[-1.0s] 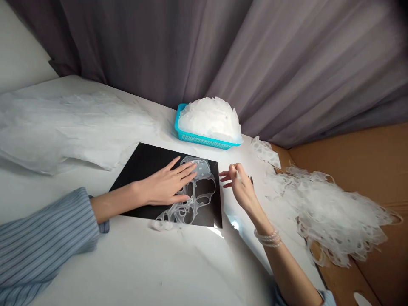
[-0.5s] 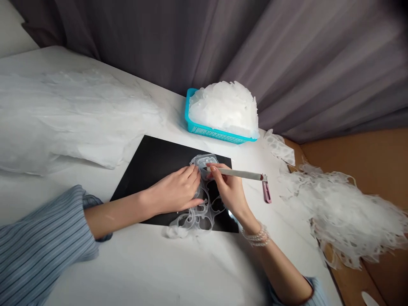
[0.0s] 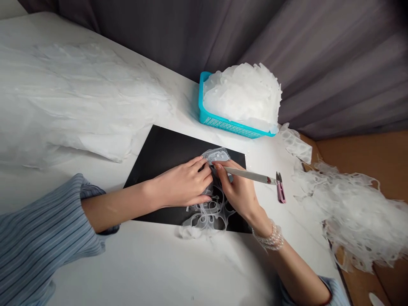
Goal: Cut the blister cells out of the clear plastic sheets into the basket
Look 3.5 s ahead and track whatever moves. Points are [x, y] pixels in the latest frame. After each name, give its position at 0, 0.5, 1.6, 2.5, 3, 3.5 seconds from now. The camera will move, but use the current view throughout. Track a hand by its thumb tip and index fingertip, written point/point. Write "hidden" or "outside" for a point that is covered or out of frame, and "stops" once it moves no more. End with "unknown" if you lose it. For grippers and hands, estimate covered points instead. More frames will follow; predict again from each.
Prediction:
craft knife with long silver handle: [244, 173] [237, 195] [396, 229] [360, 202] [346, 186] [339, 90]
clear plastic sheet with cut-out holes: [207, 208] [207, 211] [216, 195] [225, 211] [225, 211] [222, 204]
translucent plastic blister cell: [217, 156] [218, 159] [326, 182] [247, 176] [248, 164] hidden
left hand: [210, 197]/[210, 173] [208, 198]/[209, 173] [207, 195]/[210, 173] [244, 175]/[257, 173] [231, 172]/[235, 157] [201, 202]/[221, 170]
right hand: [219, 166]/[211, 166] [217, 176]/[210, 173] [355, 189]/[348, 186] [319, 185]/[307, 178] [316, 163]/[301, 157] [340, 56]/[320, 51]

